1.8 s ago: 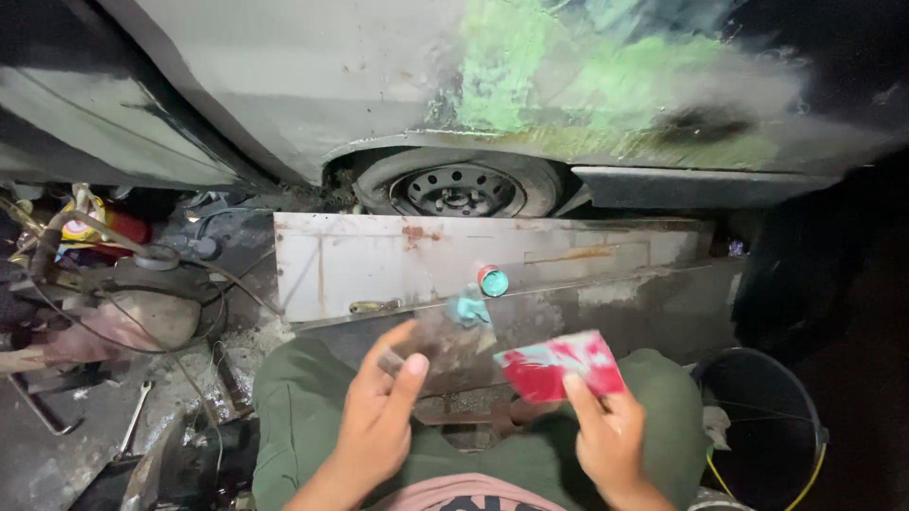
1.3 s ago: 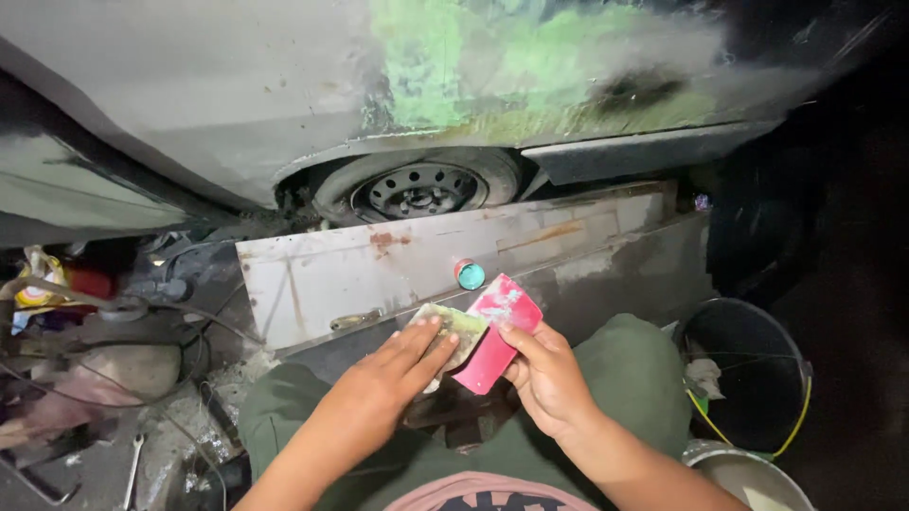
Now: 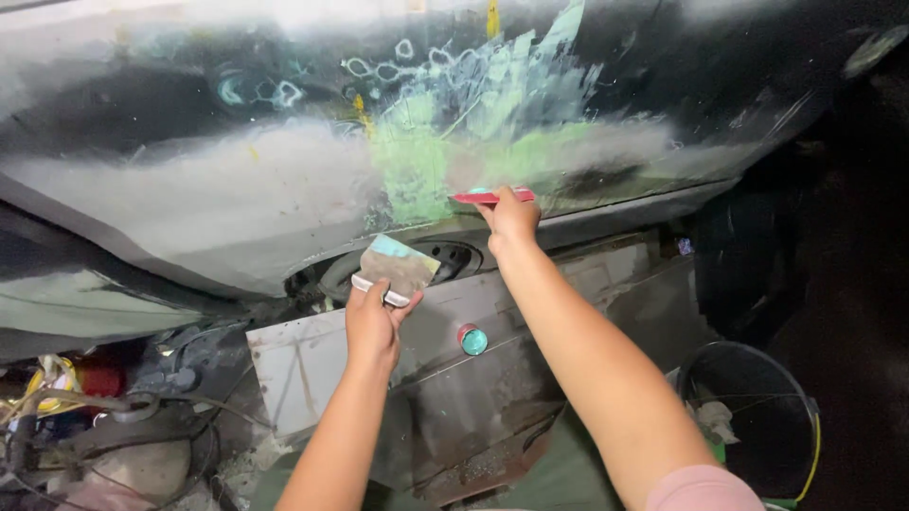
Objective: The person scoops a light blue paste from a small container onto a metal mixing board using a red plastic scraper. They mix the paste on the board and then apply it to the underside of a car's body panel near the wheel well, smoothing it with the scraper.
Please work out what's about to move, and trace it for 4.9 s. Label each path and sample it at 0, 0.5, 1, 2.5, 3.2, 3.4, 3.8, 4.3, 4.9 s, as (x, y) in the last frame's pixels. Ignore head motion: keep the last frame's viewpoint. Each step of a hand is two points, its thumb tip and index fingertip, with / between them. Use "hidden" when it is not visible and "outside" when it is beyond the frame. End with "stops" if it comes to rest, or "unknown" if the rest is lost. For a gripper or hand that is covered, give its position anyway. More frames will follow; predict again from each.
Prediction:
red plastic scraper: (494, 196) (564, 77) (497, 196) (527, 101) (548, 297) (538, 306) (527, 318) (536, 328) (431, 243)
metal mixing board with white grip: (396, 270) (413, 268) (405, 257) (408, 246) (390, 182) (383, 185) (416, 247) (388, 183) (379, 369)
left hand: (386, 280)/(377, 266) (402, 279)/(400, 262) (395, 265)/(386, 255) (400, 255)/(397, 248) (370, 187)/(377, 182) (364, 193)/(358, 193) (410, 248)/(407, 248) (366, 189)/(365, 185) (375, 383)/(373, 378)
right hand: (496, 193)/(509, 192) (568, 77)/(592, 54) (498, 187)/(513, 183) (542, 101)/(547, 79) (553, 294)/(561, 285) (542, 298)/(549, 290) (532, 314)/(539, 307) (539, 324)/(548, 318) (436, 240)/(439, 236)

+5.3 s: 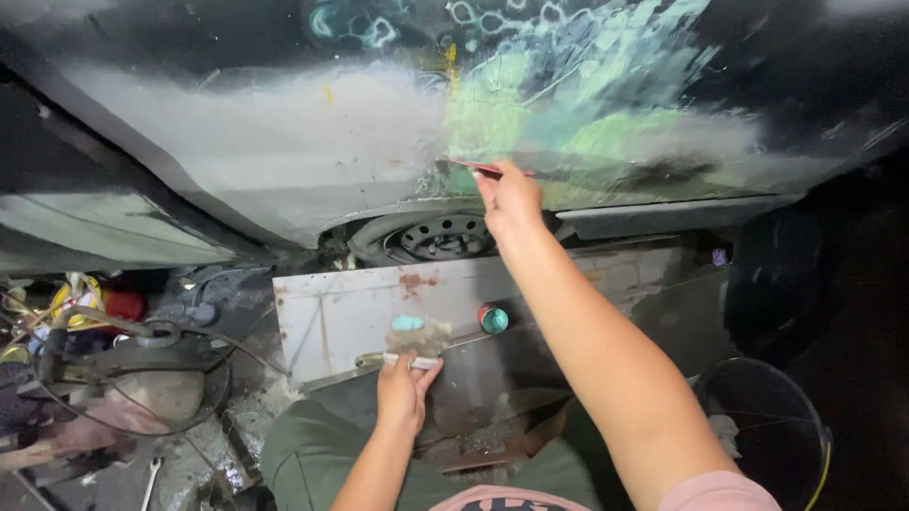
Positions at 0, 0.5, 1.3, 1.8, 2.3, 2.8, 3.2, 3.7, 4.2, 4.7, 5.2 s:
red plastic scraper: (483, 168) (489, 233) (530, 309) (557, 364) (548, 425) (549, 418) (554, 388) (539, 382) (566, 385) (553, 445) (573, 442)
metal mixing board with white grip: (416, 339) (397, 289) (444, 357) (472, 409) (481, 421) (485, 438) (475, 425) (501, 402) (467, 409) (484, 443) (466, 424)
left hand: (411, 354)/(407, 350) (395, 304)/(389, 298) (425, 366)/(433, 353) (452, 420)/(455, 404) (480, 428)/(483, 411) (464, 452)/(464, 428) (462, 450)/(460, 410) (465, 458)/(498, 404) (448, 415)/(453, 389) (473, 438)/(478, 422) (441, 442)/(445, 407)
right hand: (498, 160)/(495, 166) (492, 227)/(504, 225) (528, 317)/(511, 305) (573, 380)/(561, 373) (576, 442)/(545, 420) (587, 442)/(548, 415) (570, 389)/(566, 381) (553, 384)/(542, 367) (592, 391)/(585, 373) (575, 483)/(545, 447) (588, 458)/(575, 444)

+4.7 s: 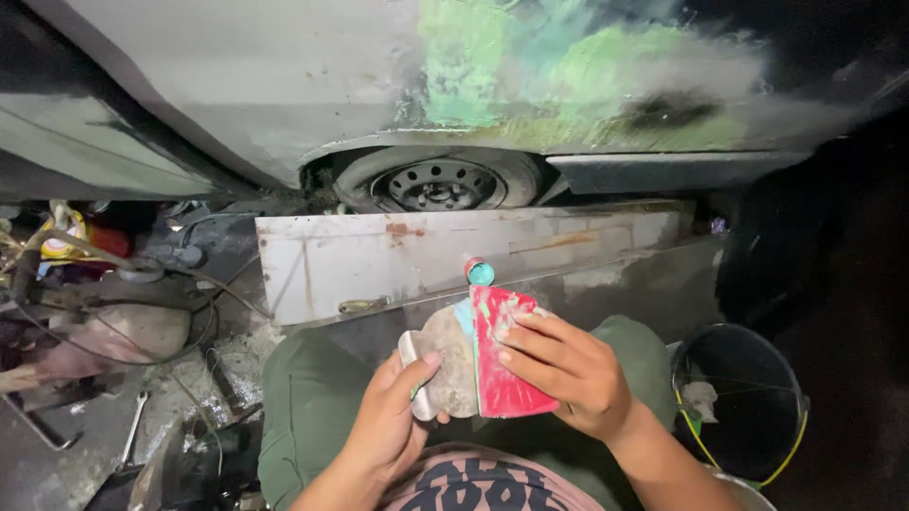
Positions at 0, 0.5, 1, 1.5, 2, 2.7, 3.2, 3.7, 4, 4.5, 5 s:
red plastic scraper: (513, 352) (541, 367) (515, 324) (532, 311) (512, 372) (544, 340) (508, 328) (528, 326) (577, 308) (541, 305) (550, 299)
metal mixing board with white grip: (449, 362) (427, 333) (457, 344) (453, 362) (445, 366) (426, 327) (461, 335) (442, 333) (438, 341) (485, 411) (492, 416)
left hand: (438, 355)/(445, 343) (398, 346)/(408, 318) (424, 377)/(461, 338) (432, 386)/(466, 347) (432, 358)/(437, 343) (400, 353)/(410, 321) (412, 378)/(457, 336) (416, 361)/(439, 332) (388, 360)/(435, 349) (461, 421)/(477, 425) (471, 423)/(480, 429)
right hand: (531, 388)/(505, 355) (554, 381)/(543, 369) (534, 328)/(530, 317) (556, 315)/(551, 301) (537, 416)/(506, 378) (561, 352)/(560, 338) (522, 330)/(512, 314) (547, 329)/(544, 315) (596, 319)/(591, 300) (557, 309)/(542, 305) (566, 300)/(558, 272)

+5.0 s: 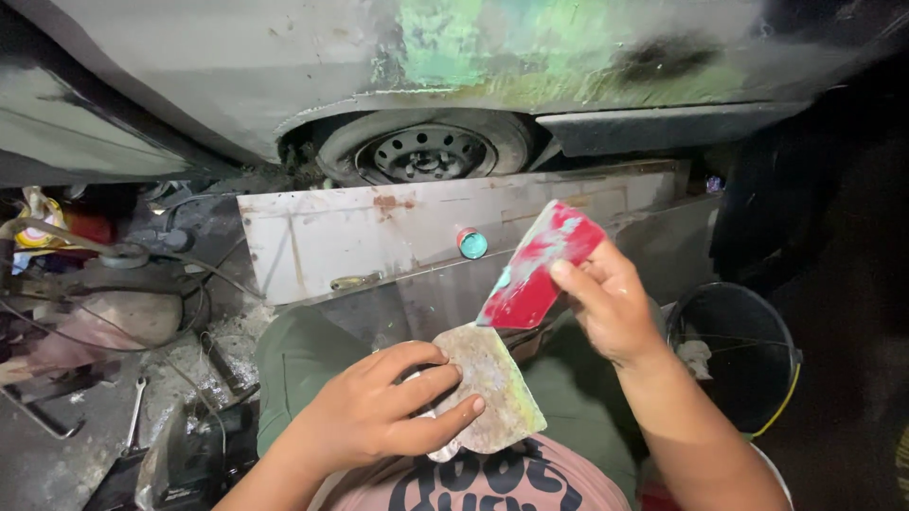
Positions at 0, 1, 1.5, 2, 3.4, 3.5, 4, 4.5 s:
red plastic scraper: (540, 267) (564, 324) (562, 302) (528, 354) (499, 308) (498, 306) (550, 300) (511, 354)
metal mixing board with white grip: (480, 390) (457, 357) (423, 312) (457, 352) (452, 313) (449, 313) (427, 331) (446, 365)
left hand: (460, 398)/(468, 404) (416, 367)/(450, 365) (395, 330)/(411, 312) (432, 348)/(443, 335) (393, 361)/(444, 314) (384, 363)/(438, 313) (404, 333)/(414, 321) (431, 355)/(440, 341)
right hand: (556, 267)/(548, 239) (578, 328)/(573, 313) (585, 304)/(581, 286) (527, 380)/(534, 349) (512, 306)/(506, 286) (514, 303)/(507, 288) (571, 316)/(583, 292) (535, 394)/(510, 364)

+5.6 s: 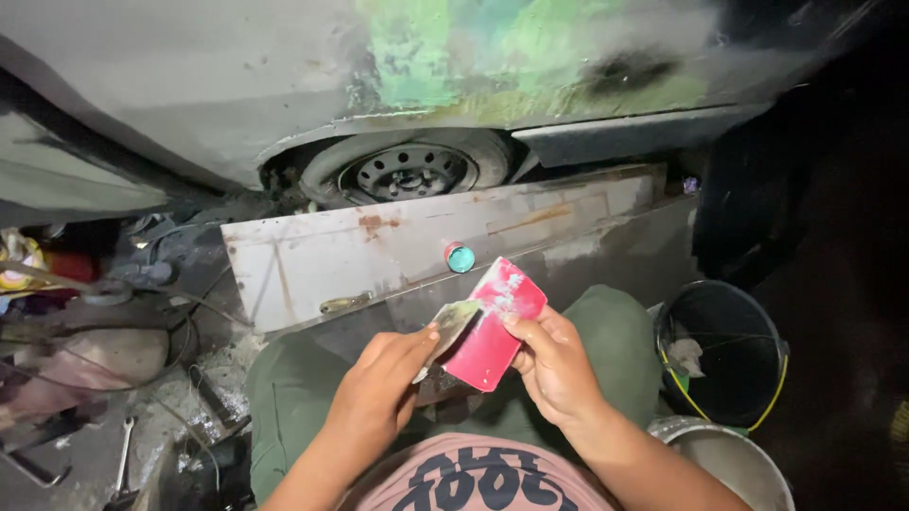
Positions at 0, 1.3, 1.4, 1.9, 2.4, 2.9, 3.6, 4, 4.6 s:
red plastic scraper: (496, 324) (511, 300) (488, 311) (471, 287) (485, 303) (498, 346) (476, 277) (533, 262) (506, 334)
metal mixing board with white grip: (446, 334) (367, 292) (390, 293) (407, 298) (417, 323) (412, 323) (428, 281) (408, 303) (394, 307)
left hand: (402, 379)/(434, 339) (339, 317)/(344, 333) (367, 318)/(375, 286) (380, 331)/(408, 304) (393, 322)/(403, 307) (378, 326)/(389, 292) (395, 323)/(423, 281) (392, 310)/(395, 290) (364, 323)/(367, 283)
right hand: (509, 320)/(499, 310) (523, 307)/(521, 301) (504, 312)/(502, 300) (490, 281)/(486, 273) (507, 320)/(484, 295) (522, 375)/(493, 351) (491, 277)/(484, 266) (544, 275)/(513, 255) (529, 365)/(498, 339)

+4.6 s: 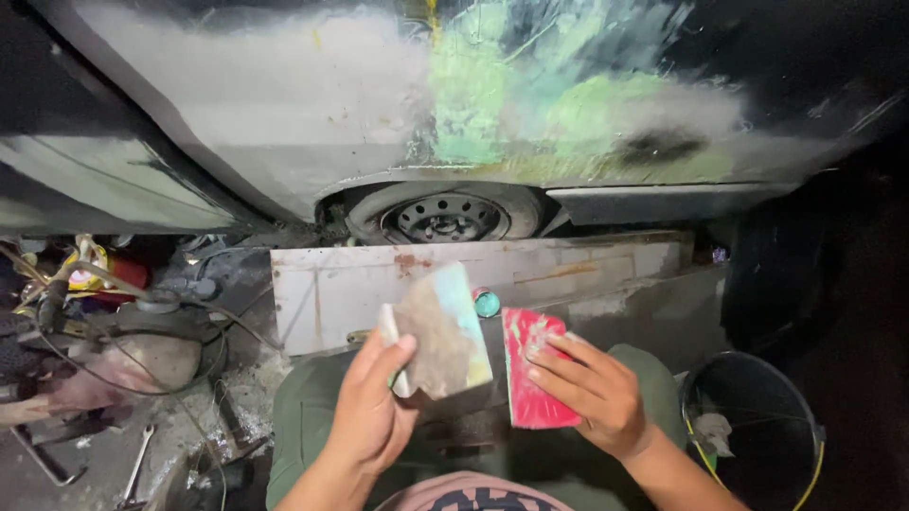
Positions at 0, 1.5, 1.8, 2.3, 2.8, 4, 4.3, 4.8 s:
red plastic scraper: (540, 368) (532, 367) (546, 339) (518, 320) (562, 327) (519, 334) (522, 316) (595, 249)
metal mixing board with white grip: (439, 332) (456, 351) (442, 320) (473, 325) (459, 349) (476, 336) (454, 358) (413, 298)
left hand: (413, 343)/(416, 309) (431, 350)/(441, 322) (421, 343)/(421, 323) (428, 371)/(463, 326) (443, 352)/(445, 334) (433, 382)/(471, 335) (434, 383)/(466, 343) (400, 306)/(401, 291)
right hand: (561, 399)/(532, 372) (553, 398)/(526, 377) (558, 353)/(551, 344) (533, 322)/(528, 317) (564, 341)/(555, 329) (532, 333)/(526, 328) (542, 314)/(534, 310) (602, 256)/(602, 248)

